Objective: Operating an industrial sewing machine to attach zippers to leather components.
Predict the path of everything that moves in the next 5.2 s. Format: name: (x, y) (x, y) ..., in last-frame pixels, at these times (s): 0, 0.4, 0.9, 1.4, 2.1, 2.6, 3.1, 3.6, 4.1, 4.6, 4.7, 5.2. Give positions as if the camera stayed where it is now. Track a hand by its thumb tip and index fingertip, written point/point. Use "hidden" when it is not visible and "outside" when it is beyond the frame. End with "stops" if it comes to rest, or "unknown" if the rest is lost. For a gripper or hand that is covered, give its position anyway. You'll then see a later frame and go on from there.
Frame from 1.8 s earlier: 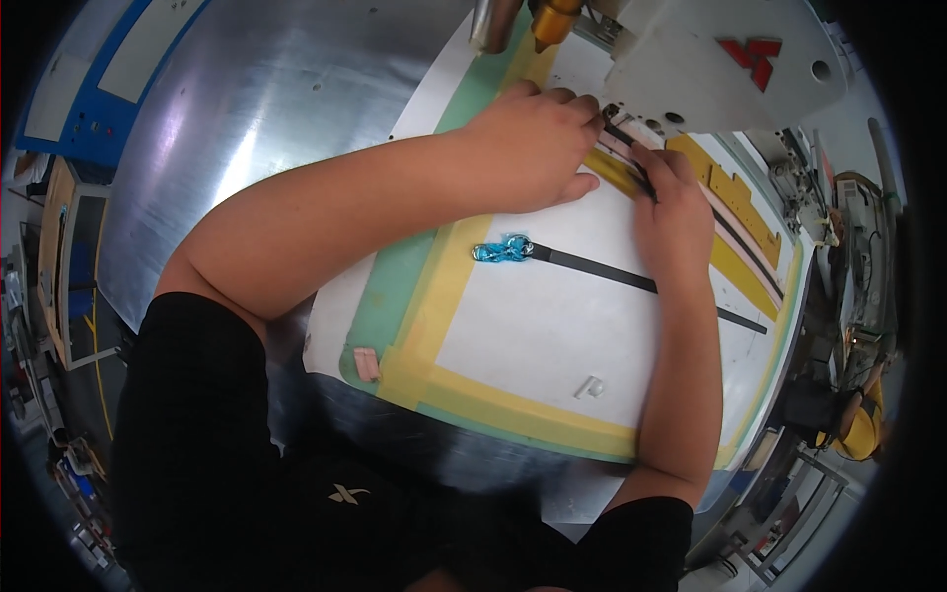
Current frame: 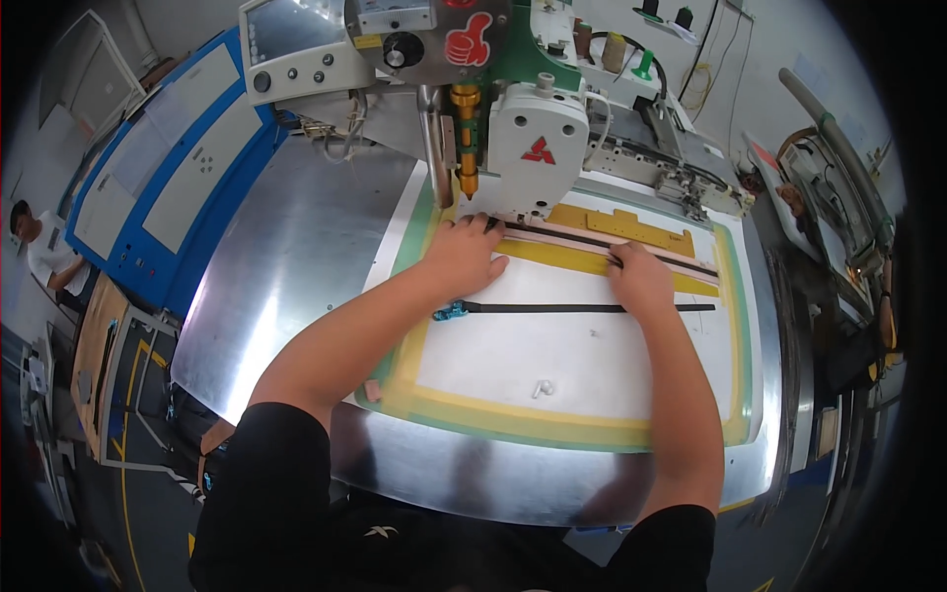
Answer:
black strap with blue-wrapped end: (586, 247) (585, 242) (579, 243) (567, 240) (547, 235) (540, 234) (527, 230) (498, 225) (481, 223) (469, 222) (469, 222) (450, 218)
black thread snips: (614, 262) (604, 256) hidden hidden hidden hidden hidden hidden hidden hidden hidden (573, 267)
left hand: (501, 261)/(495, 229) (519, 263)/(504, 233) (537, 271)/(519, 237) (532, 269)/(513, 237) (535, 268)/(519, 236) (543, 270)/(524, 238) (540, 269)/(520, 237) (538, 267)/(516, 237) (536, 267)/(520, 234) (539, 268)/(524, 237) (541, 270)/(524, 237) (542, 270)/(532, 234)
right hand: (616, 264)/(608, 250) (614, 262)/(611, 257) (600, 265)/(595, 257) (628, 269)/(612, 255) (621, 270)/(612, 263) (607, 270)/(595, 257) (643, 274)/(628, 259) (624, 271)/(613, 262) (610, 271)/(594, 255) (594, 267)/(584, 253) (596, 268)/(586, 254) (588, 269)/(570, 250)

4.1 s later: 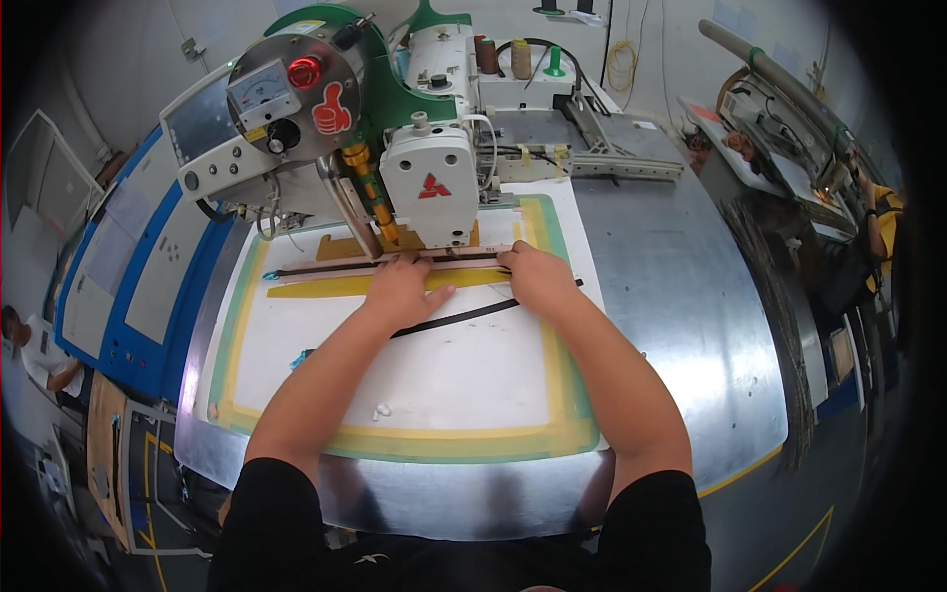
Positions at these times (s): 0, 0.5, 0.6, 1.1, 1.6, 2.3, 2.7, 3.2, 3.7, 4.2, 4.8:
black strap with blue-wrapped end: (388, 262) (375, 264) (375, 264) (359, 264) (349, 264) (348, 269) (317, 326) (317, 371) (298, 384) (552, 267) hidden
black thread snips: hidden hidden hidden (485, 281) (485, 286) (487, 283) (491, 283) (460, 273) (439, 304) hidden hidden
left hand: (447, 291)/(430, 264) (451, 291)/(434, 266) (453, 292)/(433, 265) (452, 292)/(440, 261) (388, 293)/(380, 266) (246, 260)/(238, 276) (183, 357)/(183, 383) (189, 424)/(194, 450) (202, 416)/(206, 440) (285, 349)/(279, 342) (265, 414)/(267, 397)
right hand: (525, 275)/(506, 265) (505, 277)/(495, 266) (507, 276)/(497, 266) (499, 280)/(480, 267) (500, 283)/(478, 267) (494, 288)/(480, 271) (493, 288)/(489, 268) (468, 278)/(464, 264) (435, 307)/(429, 292) (805, 206)/(788, 199) unknown

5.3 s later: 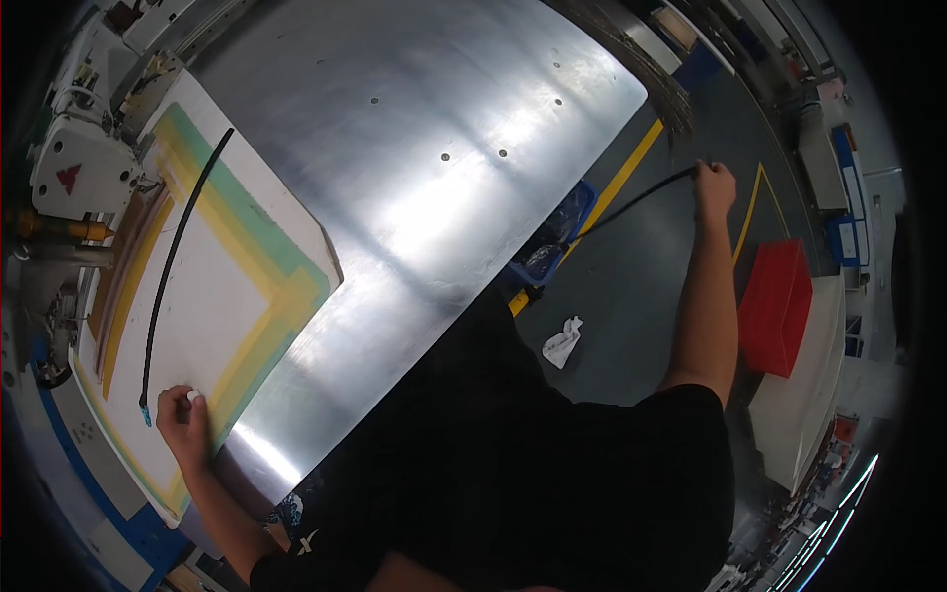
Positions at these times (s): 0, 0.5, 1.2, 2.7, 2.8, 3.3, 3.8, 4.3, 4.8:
black strap with blue-wrapped end: (639, 198) (643, 225) hidden hidden hidden hidden hidden hidden hidden
black strap with blue-wrapped end: (167, 266) (167, 266) (169, 286) (164, 232) (164, 235) (163, 225) (161, 225) (161, 229) (162, 216)
black thread snips: hidden hidden (606, 122) (150, 250) (153, 256) (150, 249) (148, 250) (145, 251) hidden
left hand: (195, 400)/(187, 393) (191, 393)/(183, 386) (166, 398)/(154, 386) (148, 290)/(134, 273) (148, 290)/(133, 270) (140, 294)/(135, 276) stops
right hand: (697, 162)/(700, 173) (636, 228)/(640, 232) (566, 123)/(568, 128) (149, 252)/(143, 254) (151, 251)/(142, 256) (149, 239)/(136, 250) (145, 249)/(136, 260) (142, 254)/(135, 256) (141, 246)/(140, 211)

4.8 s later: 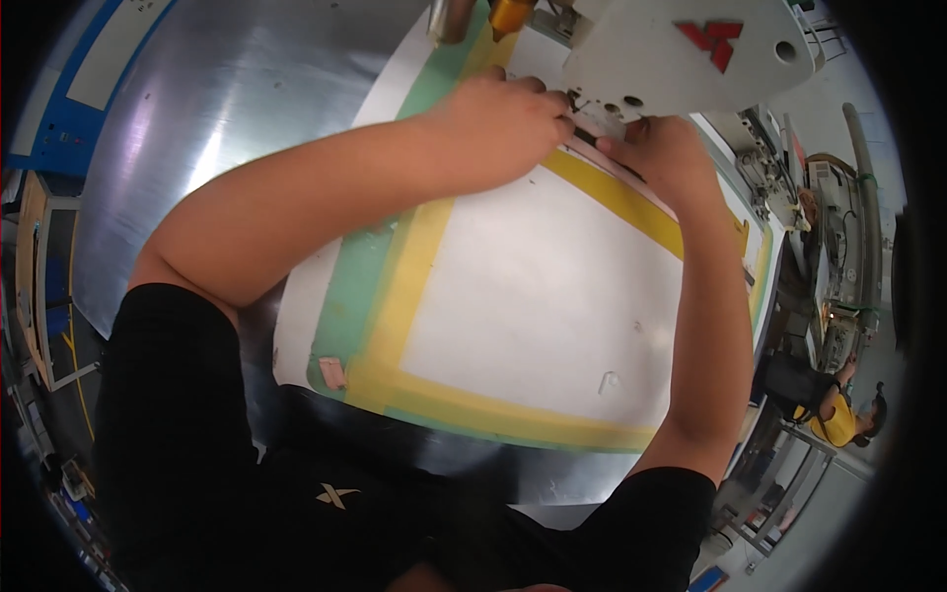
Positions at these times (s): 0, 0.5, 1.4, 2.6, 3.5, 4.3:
black strap with blue-wrapped end: (614, 151) (617, 162) (626, 171) (638, 185) (638, 180) (631, 174)
left hand: (526, 136)/(548, 129) (508, 129)/(549, 117) (508, 142)/(547, 123) (524, 167)/(542, 136) stops
right hand: (604, 146)/(637, 132) (716, 246)/(746, 247) (749, 295)/(751, 287) (593, 185)/(584, 148) stops

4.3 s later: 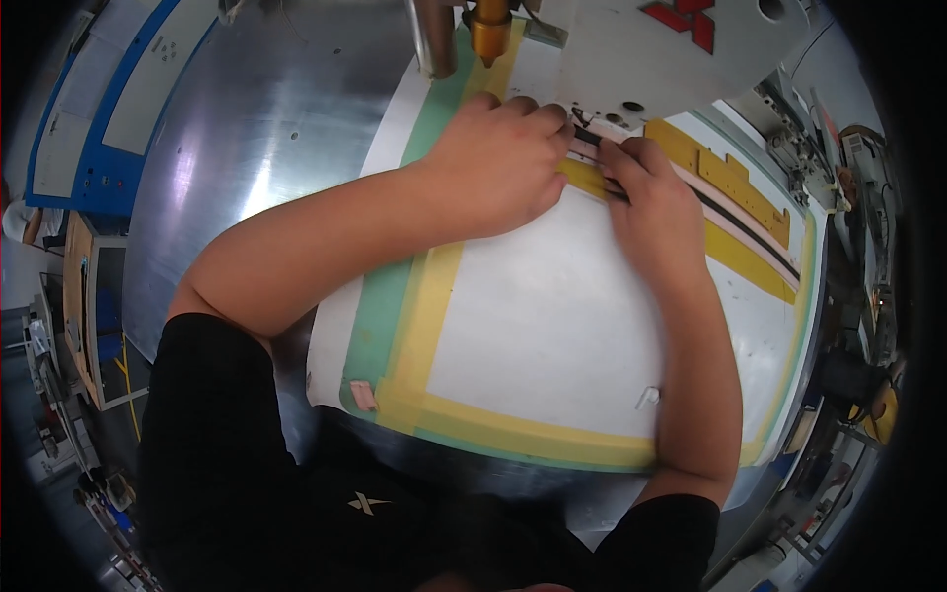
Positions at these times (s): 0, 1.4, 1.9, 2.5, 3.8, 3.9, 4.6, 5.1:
black strap with blue-wrapped end: (658, 175) (677, 178) (688, 189) (674, 176) (694, 184) (654, 163) hidden hidden
black thread snips: (616, 191) (634, 183) (637, 181) hidden hidden hidden hidden hidden
left hand: (551, 180)/(557, 131) (570, 181)/(565, 137) (586, 187)/(571, 154) (601, 193)/(589, 152) (665, 221)/(652, 171) (667, 222)/(654, 172) (698, 242)/(687, 194) (714, 249)/(701, 197)
right hand: (622, 188)/(606, 150) (644, 194)/(628, 155) (653, 192)/(634, 158) (699, 215)/(685, 185) (733, 238)/(721, 208) (733, 238)/(721, 208) (744, 248)/(729, 215) (784, 278)/(777, 252)

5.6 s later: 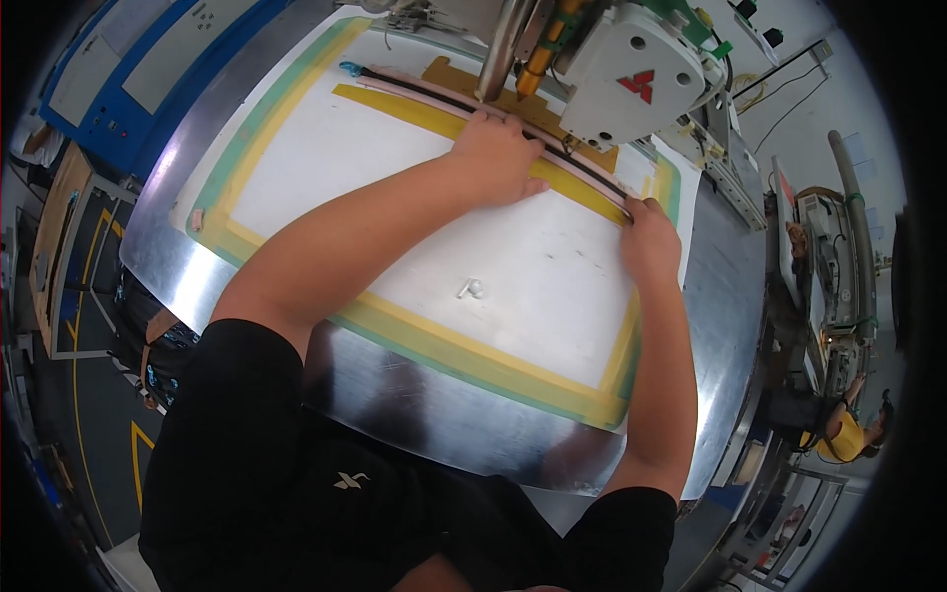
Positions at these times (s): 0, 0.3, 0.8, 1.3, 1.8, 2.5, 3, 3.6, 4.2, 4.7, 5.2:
black thread snips: hidden hidden hidden hidden (605, 216) (612, 215) (657, 224) (664, 208) (642, 231) (639, 380) (587, 293)
left hand: (539, 186)/(526, 151) (559, 197)/(548, 157) (571, 208)/(559, 166) (581, 215)/(576, 173) (580, 213)/(575, 173) (496, 155)/(484, 124) (480, 144)/(470, 116) (479, 136)/(469, 110) (487, 145)/(473, 121) (528, 182)/(523, 144) (553, 192)/(564, 156)
right hand: (636, 223)/(627, 204) (636, 220)/(626, 203) (631, 222)/(620, 201) (631, 224)/(622, 203) (610, 225)/(607, 191) (617, 226)/(615, 192) (649, 236)/(658, 211) (655, 218)/(660, 201) (644, 239)/(646, 212) (623, 389)/(633, 367) (585, 293)/(583, 274)

